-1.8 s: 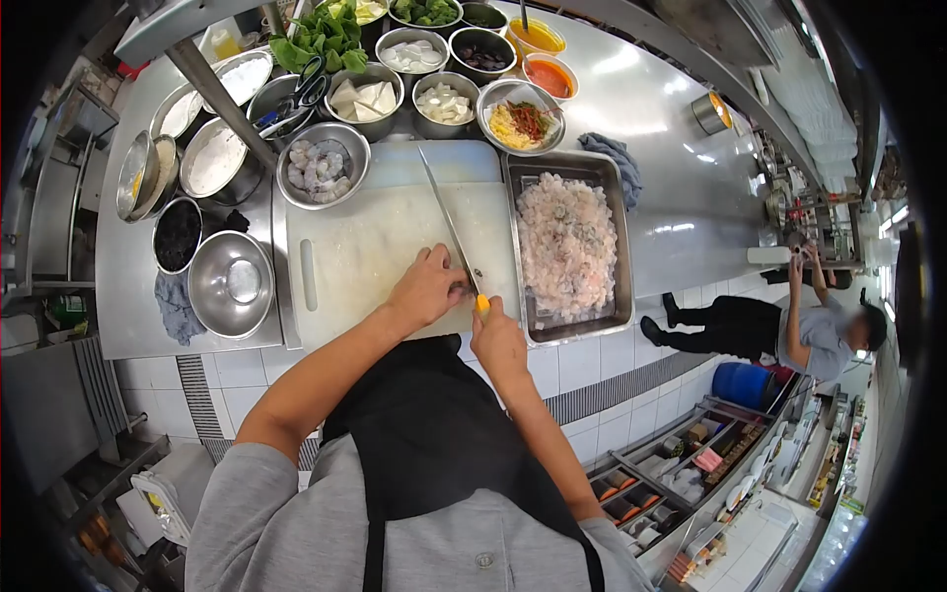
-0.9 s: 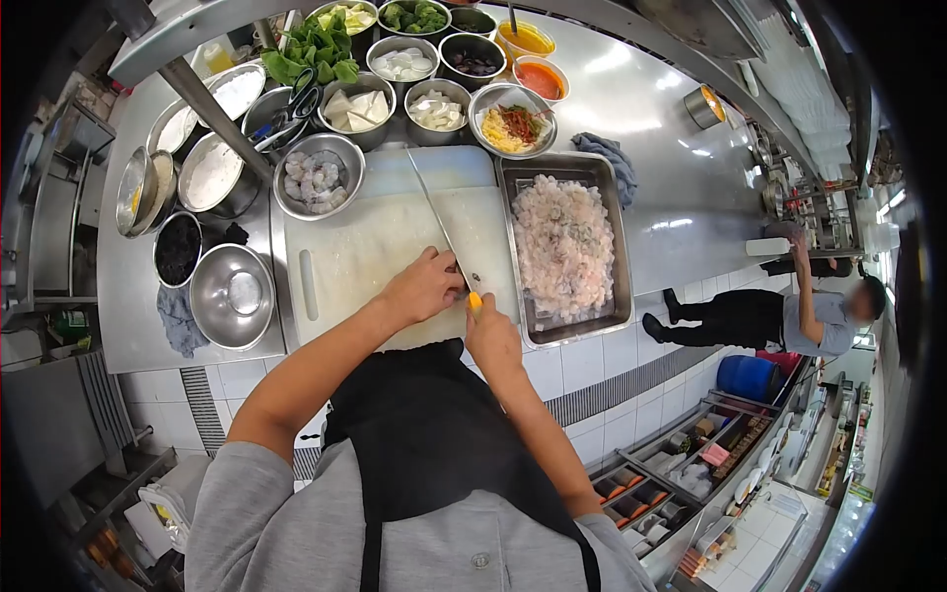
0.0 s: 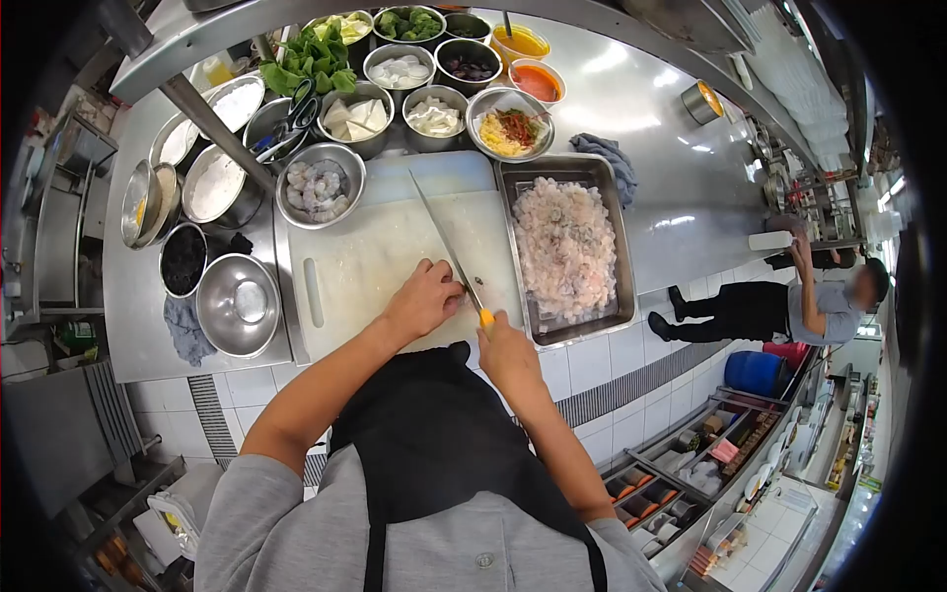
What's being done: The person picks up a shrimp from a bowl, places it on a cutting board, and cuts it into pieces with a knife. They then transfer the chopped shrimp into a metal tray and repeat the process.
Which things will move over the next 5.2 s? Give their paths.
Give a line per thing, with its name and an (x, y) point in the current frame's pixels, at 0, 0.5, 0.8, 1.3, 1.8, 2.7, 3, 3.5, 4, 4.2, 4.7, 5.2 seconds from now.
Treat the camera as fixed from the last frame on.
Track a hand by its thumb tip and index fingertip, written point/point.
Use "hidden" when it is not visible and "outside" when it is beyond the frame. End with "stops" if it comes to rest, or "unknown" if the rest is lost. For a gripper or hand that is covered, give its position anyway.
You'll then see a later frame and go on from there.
long knife with yellow handle: (456, 260) (450, 253) (458, 255) (463, 260) (467, 270) (451, 243) (450, 247) (449, 243) (451, 248) (452, 259) (442, 245) (451, 261)
small bunch of raw shrimp: (456, 297) (455, 298) (456, 297) (462, 296) (464, 297) (463, 297) (468, 292) stops
right hand: (479, 332)/(496, 325) (470, 331)/(487, 324) (474, 323)/(494, 315) (484, 329)/(504, 322) (481, 332)/(500, 326) (470, 307)/(487, 301) (467, 320)/(486, 312) (466, 310)/(484, 302) (468, 314)/(488, 307) (467, 329)/(487, 323) (461, 316)/(480, 308) (471, 333)/(490, 324)

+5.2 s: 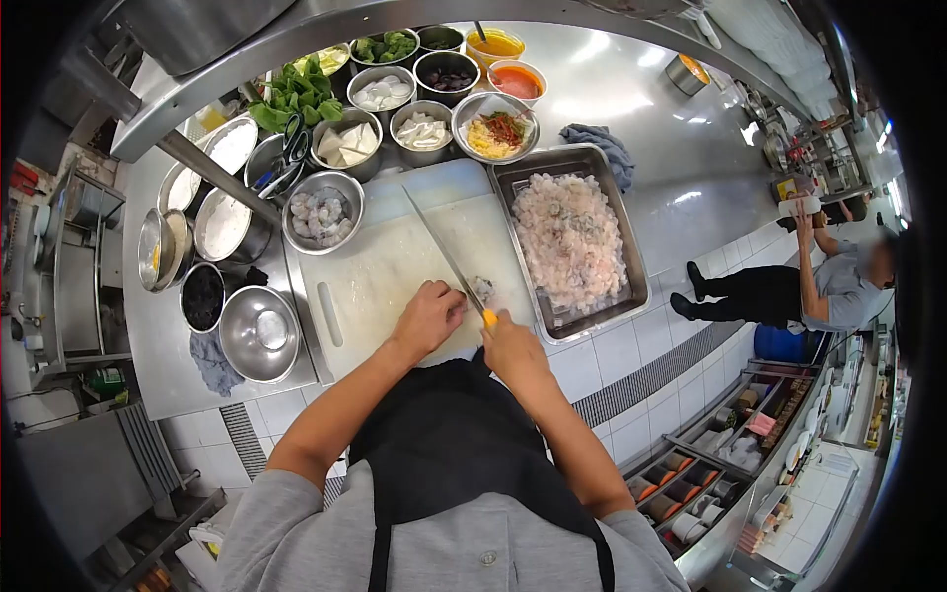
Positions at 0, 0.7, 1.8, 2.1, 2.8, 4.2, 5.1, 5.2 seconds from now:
long knife with yellow handle: (456, 268) (477, 254) (456, 267) (450, 259) (462, 265) (443, 260) (447, 264) (451, 275)
right hand: (484, 334)/(502, 324) (499, 318)/(515, 311) (485, 330)/(500, 322) (476, 319)/(492, 309) (483, 326)/(501, 317) (473, 321)/(487, 312) (475, 327)/(490, 315) (477, 337)/(492, 326)

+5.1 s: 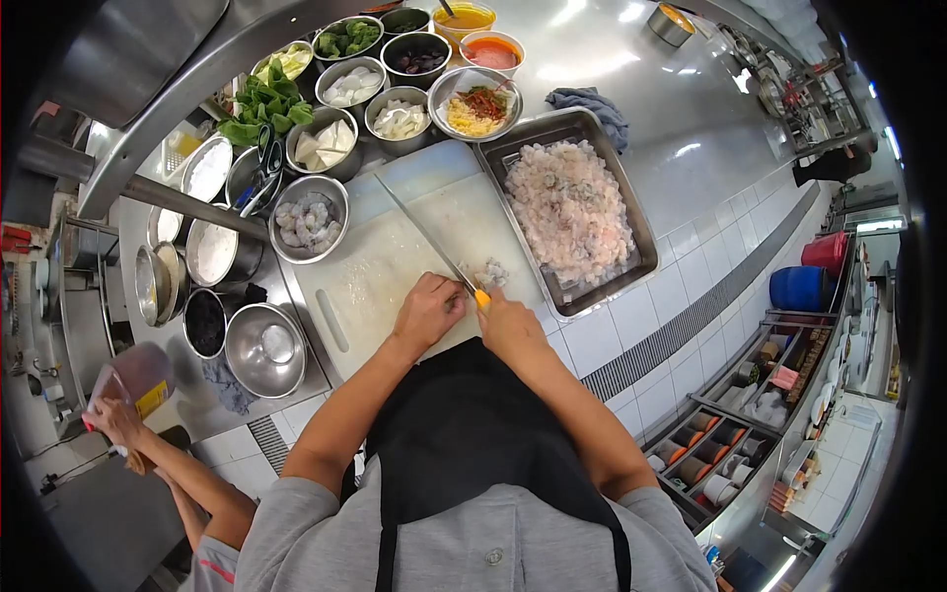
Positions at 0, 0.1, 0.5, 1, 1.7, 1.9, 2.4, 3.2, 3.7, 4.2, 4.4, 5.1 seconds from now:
long knife with yellow handle: (442, 253) (448, 265) (458, 248) (447, 257) (445, 264) (437, 251) (445, 267) (441, 254) (466, 248) (447, 260) (436, 248) (436, 249)
right hand: (479, 315)/(495, 301) (483, 326)/(498, 312) (490, 308)/(506, 299) (485, 316)/(501, 303) (484, 327)/(498, 313) (477, 313)/(491, 298) (481, 327)/(495, 305) (478, 314)/(494, 297) (501, 313)/(518, 299) (483, 320)/(500, 306) (473, 305)/(489, 294) (476, 313)/(490, 306)

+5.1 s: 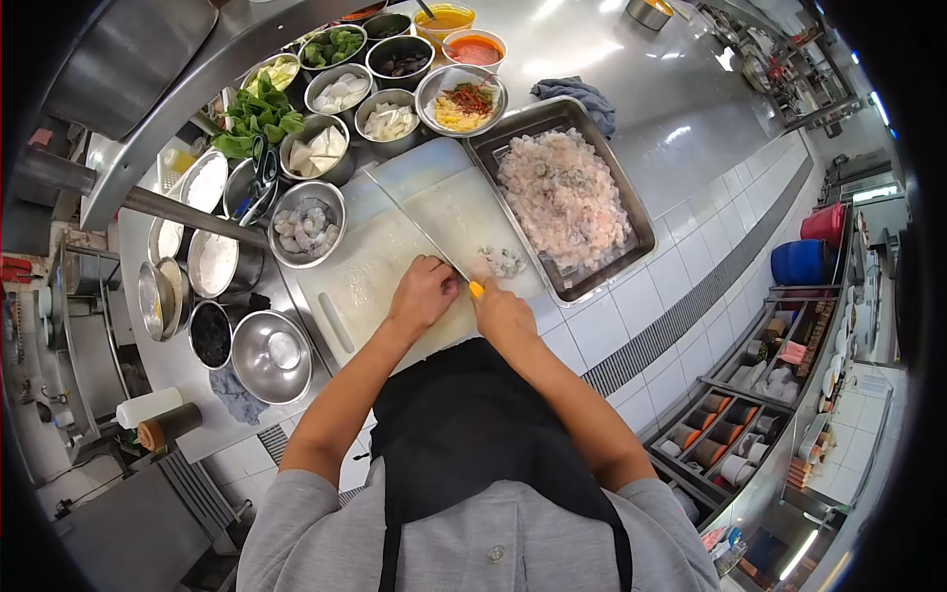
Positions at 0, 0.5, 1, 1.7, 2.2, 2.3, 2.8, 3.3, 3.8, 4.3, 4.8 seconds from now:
long knife with yellow handle: (434, 244) (428, 242) (435, 238) (470, 266) (523, 262) (524, 264) (510, 270) (466, 289) (622, 209) (653, 237) (659, 232)
small bunch of raw shrimp: (499, 263) (501, 263) (504, 261) (516, 267) (516, 267) (516, 267) (503, 270) (456, 288) (594, 184) hidden hidden
left hand: (452, 283)/(454, 278) (452, 286)/(453, 282) (445, 292)/(447, 286) (502, 259)/(504, 252) (476, 252)/(481, 234) (463, 278)/(465, 246) (465, 310)/(453, 258) (450, 300)/(436, 262) (591, 196)/(602, 167) (597, 205)/(596, 172) (585, 184)/(600, 166)
right hand: (478, 304)/(491, 296) (466, 296)/(482, 285) (472, 291)/(488, 280) (528, 318)/(529, 307) (555, 332)/(568, 318) (551, 332)/(566, 319) (525, 337)/(544, 331) (492, 347)/(500, 343) (620, 274)/(627, 273) (646, 293)/(647, 292) (656, 292)/(656, 294)

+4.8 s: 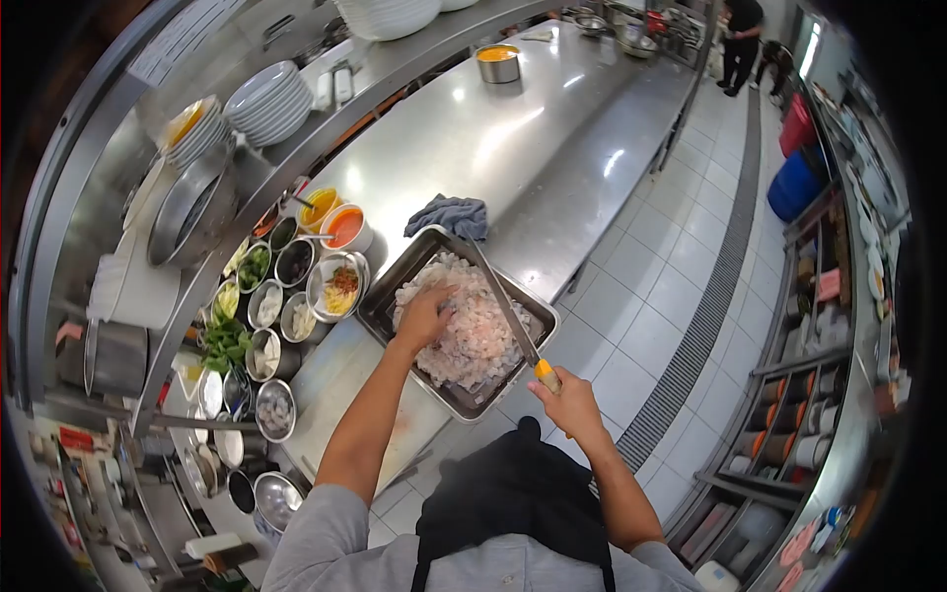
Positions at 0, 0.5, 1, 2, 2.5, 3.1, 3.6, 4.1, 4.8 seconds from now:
long knife with yellow handle: (516, 324) (496, 310) (475, 314) (393, 419) (410, 405) (405, 399) (391, 385) (416, 406) (404, 396)
small bunch of raw shrimp: hidden hidden hidden (263, 408) (381, 409) stops
left hand: (448, 310)/(456, 285) (442, 307)/(451, 285) (430, 305)/(440, 295) (262, 406)/(258, 406) (377, 415)/(365, 393) (358, 415)/(359, 390) (422, 356)/(418, 323) (433, 354)/(427, 320) (459, 368)/(462, 342)
right hand: (530, 385)/(546, 381) (525, 368)/(538, 364) (504, 373)/(515, 378) (423, 459)/(444, 451) (435, 452)/(456, 443) stops

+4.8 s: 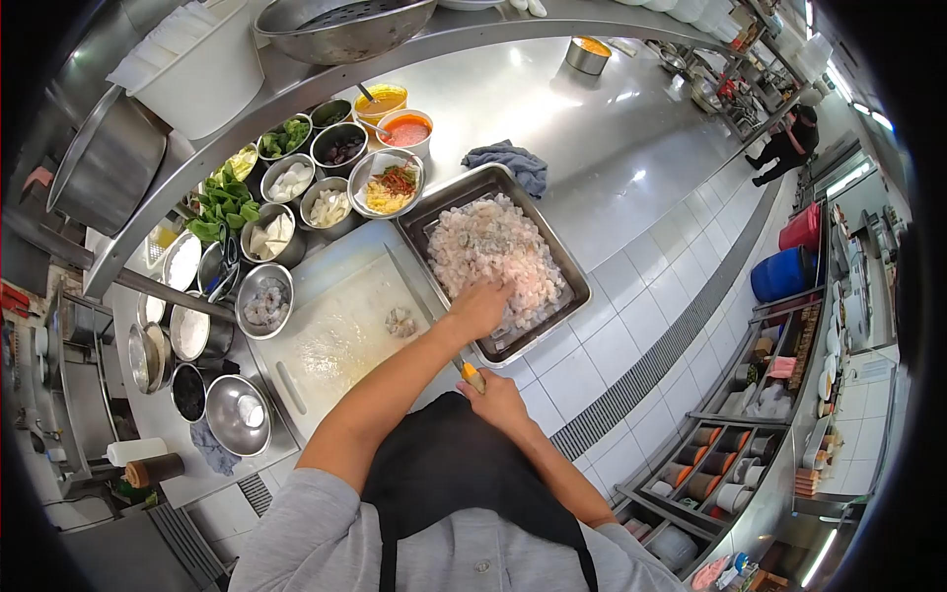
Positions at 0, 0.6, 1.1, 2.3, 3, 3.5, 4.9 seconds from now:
long knife with yellow handle: (434, 321) (439, 319) (443, 320) (447, 334) (399, 316) (395, 313) (387, 308)
small bunch of raw shrimp: (400, 323) (400, 323) (400, 323) (404, 340) (410, 340) stops
left hand: (500, 309)/(509, 284) (521, 298)/(537, 284) (519, 332)/(519, 300) (401, 352)/(406, 338) stops
right hand: (457, 383)/(476, 380) (460, 384)/(478, 380) (464, 386)/(482, 383) (470, 389)/(489, 379) (431, 366)/(450, 359) (431, 363)/(448, 354) (423, 353)/(439, 346)

